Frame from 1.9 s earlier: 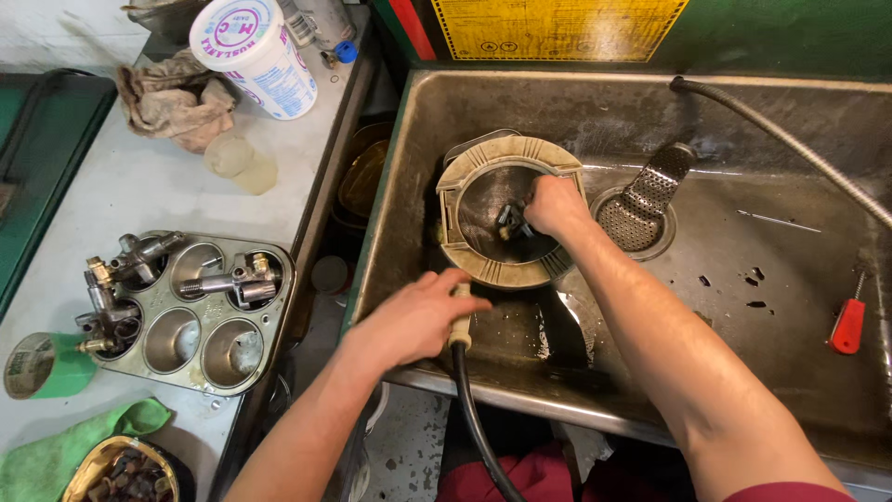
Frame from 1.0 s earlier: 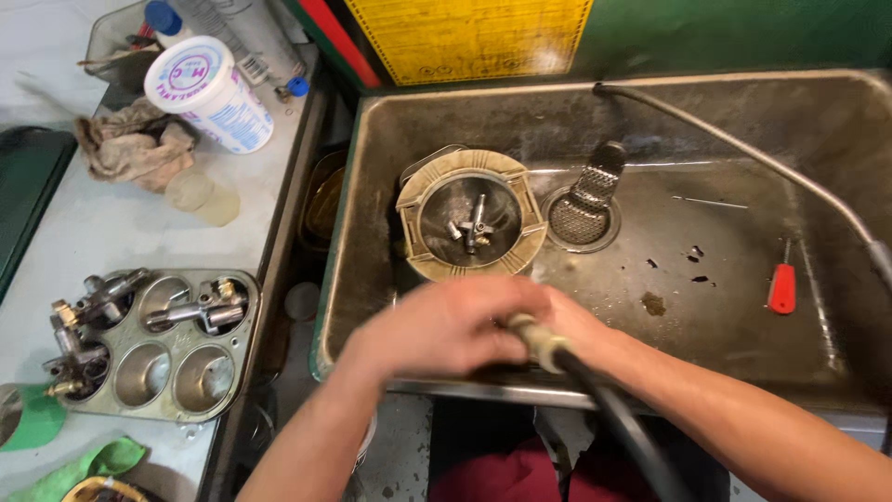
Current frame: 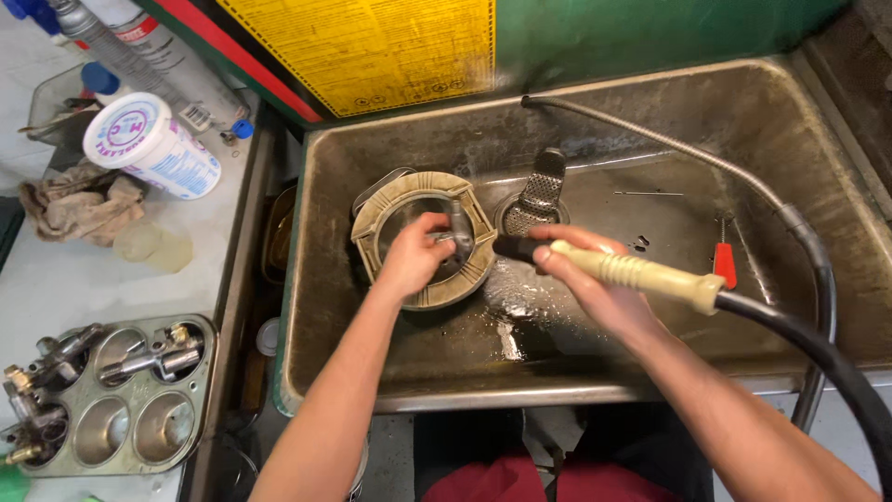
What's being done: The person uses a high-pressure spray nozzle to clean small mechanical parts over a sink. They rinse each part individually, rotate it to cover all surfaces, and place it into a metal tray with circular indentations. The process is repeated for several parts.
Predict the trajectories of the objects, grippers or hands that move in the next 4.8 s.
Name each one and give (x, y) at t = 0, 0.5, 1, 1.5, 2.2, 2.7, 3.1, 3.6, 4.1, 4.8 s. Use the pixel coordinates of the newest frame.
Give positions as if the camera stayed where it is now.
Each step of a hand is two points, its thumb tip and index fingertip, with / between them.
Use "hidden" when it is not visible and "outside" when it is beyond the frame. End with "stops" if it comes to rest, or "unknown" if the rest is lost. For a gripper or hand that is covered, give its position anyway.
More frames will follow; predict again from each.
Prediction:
cream-handled cleaning brush on black hose: (613, 271) (596, 294) (594, 297) (610, 301) (605, 312) (596, 321) (608, 296) (569, 296) (570, 306) (578, 320)
steel injector part with brass fitting: (457, 234) (463, 241) (467, 240) (473, 243) (468, 245) (468, 247) (471, 257) (459, 261) (468, 266) (459, 260)
left hand: (459, 253)/(455, 226) (451, 243)/(457, 225) (474, 262)/(474, 229) (483, 273)/(482, 231) (473, 270)/(466, 229) (475, 268)/(465, 227) (460, 246)/(476, 230) (454, 237)/(470, 227) (469, 245)/(475, 238) (462, 243)/(458, 244)
right hand: (537, 251)/(529, 238) (523, 273)/(521, 257) (518, 274)/(514, 254) (533, 271)/(522, 248) (534, 290)/(524, 267) (527, 296)/(519, 277) (527, 261)/(520, 236) (495, 261)/(494, 238) (494, 266)/(496, 243) (504, 286)/(502, 256)

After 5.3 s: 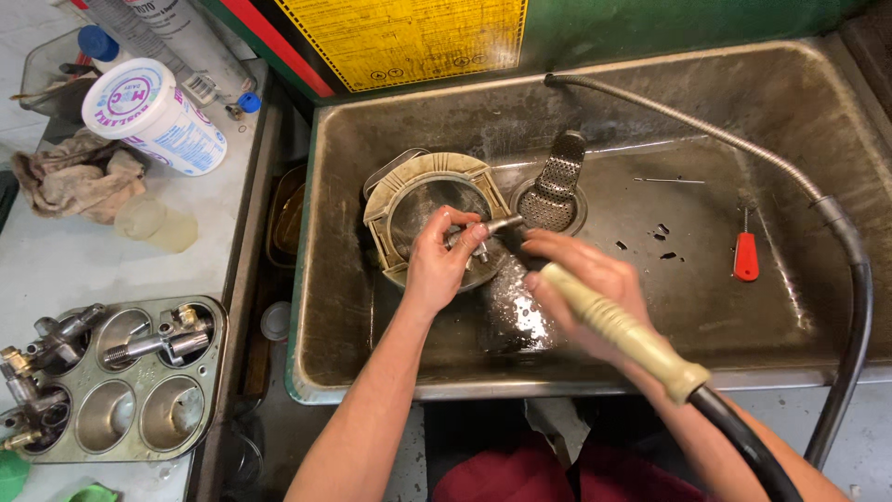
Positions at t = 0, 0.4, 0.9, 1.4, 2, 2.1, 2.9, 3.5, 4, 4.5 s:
cream-handled cleaning brush on black hose: (602, 315) (599, 313) (603, 306) (624, 295) (602, 320) (583, 326) (611, 316) (578, 329) stops
left hand: (484, 227)/(474, 223) (482, 228)/(474, 221) (479, 226)/(472, 225) (483, 229)/(474, 228) (485, 225)/(475, 221) (482, 223)/(474, 222) (482, 221)/(475, 221) (479, 222)/(477, 223) (473, 217)/(473, 222) (465, 213)/(460, 222)
right hand: (528, 276)/(524, 248) (524, 272)/(521, 244) (534, 268)/(534, 237) (557, 255)/(557, 225) (526, 273)/(525, 244) (506, 285)/(506, 253) (534, 272)/(534, 244) (502, 286)/(504, 255) (515, 287)/(513, 256) (520, 290)/(520, 262)

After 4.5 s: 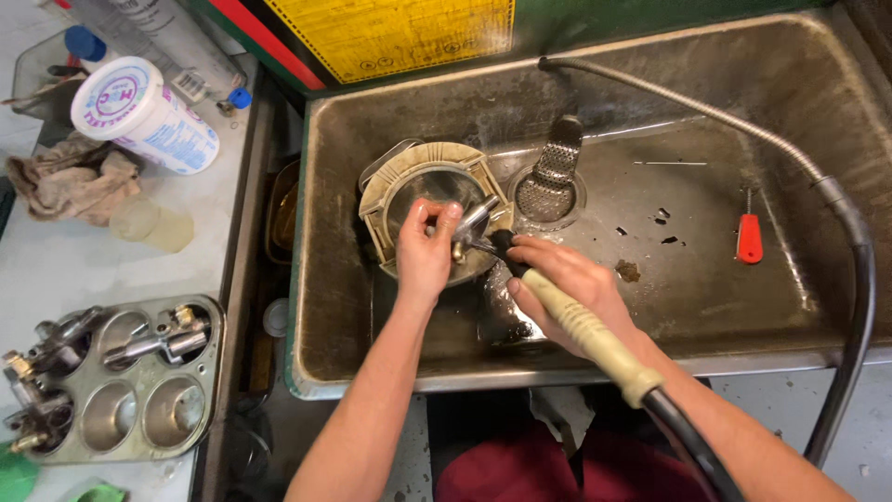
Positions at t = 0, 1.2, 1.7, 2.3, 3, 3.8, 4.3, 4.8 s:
cream-handled cleaning brush on black hose: (576, 318) (575, 315) (561, 296) (574, 310) (585, 312) (602, 314) (617, 315) (617, 320)
steel injector part with brass fitting: (468, 227) (463, 226) (504, 232) (457, 207) (464, 218) stops
left hand: (455, 206)/(451, 216) (456, 224)/(466, 211) (512, 242)/(502, 221) (447, 197)/(438, 180) (461, 205)/(451, 190) (466, 208)/(455, 196) (459, 215)/(454, 191) (458, 218)/(455, 185)
right hand: (510, 282)/(509, 254) (515, 268)/(512, 239) (516, 254)/(518, 220) (521, 282)/(520, 251) (509, 271)/(508, 234) (527, 270)/(527, 233) (533, 270)/(531, 230) (531, 279)/(527, 241)

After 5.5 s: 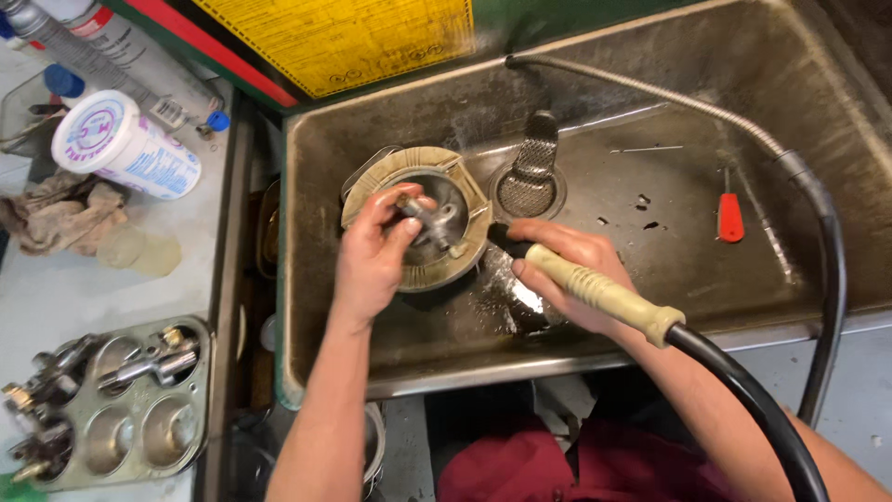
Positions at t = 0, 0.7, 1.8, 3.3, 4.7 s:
cream-handled cleaning brush on black hose: (585, 286) (542, 294) (572, 344) (542, 304) (583, 313)
steel injector part with brass fitting: (433, 224) (460, 243) (432, 218) (452, 231) (433, 222)
left hand: (420, 220)/(419, 186) (441, 232)/(448, 191) (411, 198)/(407, 185) (435, 217)/(434, 182) (410, 211)/(409, 183)
right hand: (517, 264)/(512, 236) (475, 262)/(476, 230) (499, 306)/(495, 270) (488, 272)/(489, 239) (513, 279)/(503, 252)

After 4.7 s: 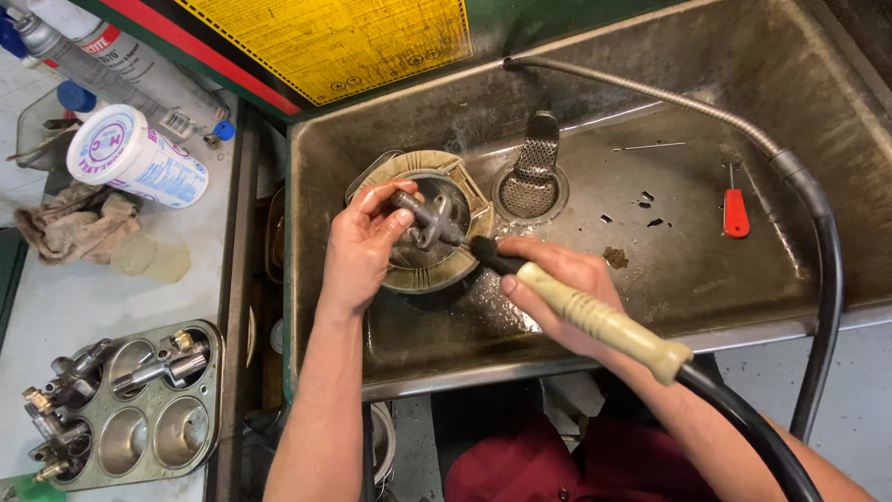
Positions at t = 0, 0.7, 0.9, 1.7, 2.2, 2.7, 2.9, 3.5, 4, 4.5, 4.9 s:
cream-handled cleaning brush on black hose: (581, 310) (556, 296) (530, 305) (522, 321) (571, 348) (611, 315) (618, 329) (601, 321) (596, 310) (542, 301) (561, 309)
steel injector part with brass fitting: (433, 223) (445, 231) (462, 242) (464, 235) (443, 230) (421, 236) (422, 236) (417, 237) (421, 235) (443, 244) (448, 239)
left hand: (410, 212)/(408, 185) (421, 222)/(424, 190) (447, 230)/(450, 197) (466, 261)/(442, 222) (442, 250)/(431, 215) (422, 256)/(418, 225) (428, 257)/(422, 229) (418, 260)/(411, 233) (420, 254)/(415, 228) (451, 264)/(407, 211) (453, 257)/(435, 224)
right hand: (511, 277)/(501, 251) (490, 265)/(487, 230) (471, 278)/(482, 250) (471, 282)/(475, 259) (493, 289)/(489, 258) (530, 264)/(522, 237) (515, 277)/(503, 251) (513, 279)/(505, 259) (514, 274)/(506, 254) (491, 268)/(494, 249) (508, 273)/(502, 238)

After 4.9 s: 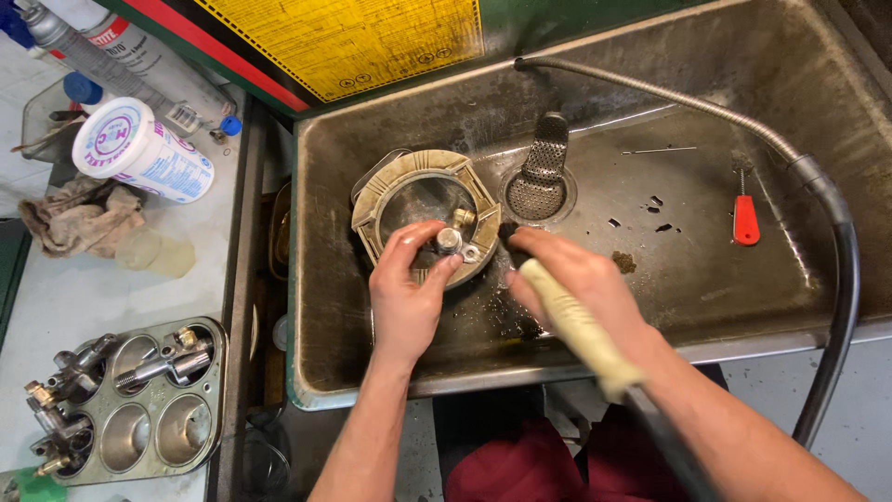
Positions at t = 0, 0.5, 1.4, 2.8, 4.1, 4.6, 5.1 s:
cream-handled cleaning brush on black hose: (569, 314) (584, 315) (535, 309) (461, 291) stops
steel injector part with brass fitting: (454, 240) (452, 230) (454, 246) (455, 254) (118, 341) (135, 346) (122, 363)
left hand: (459, 258)/(441, 225) (452, 248)/(448, 224) (459, 265)/(445, 235) (380, 336)/(369, 314) (128, 386)/(129, 383) (97, 393)/(96, 388) (126, 433)/(130, 431)
right hand: (514, 276)/(509, 240) (508, 276)/(504, 245) (556, 316)/(533, 273) (480, 259)/(468, 234) (153, 329)/(153, 304) (160, 336)/(148, 320) (144, 354)/(131, 336)

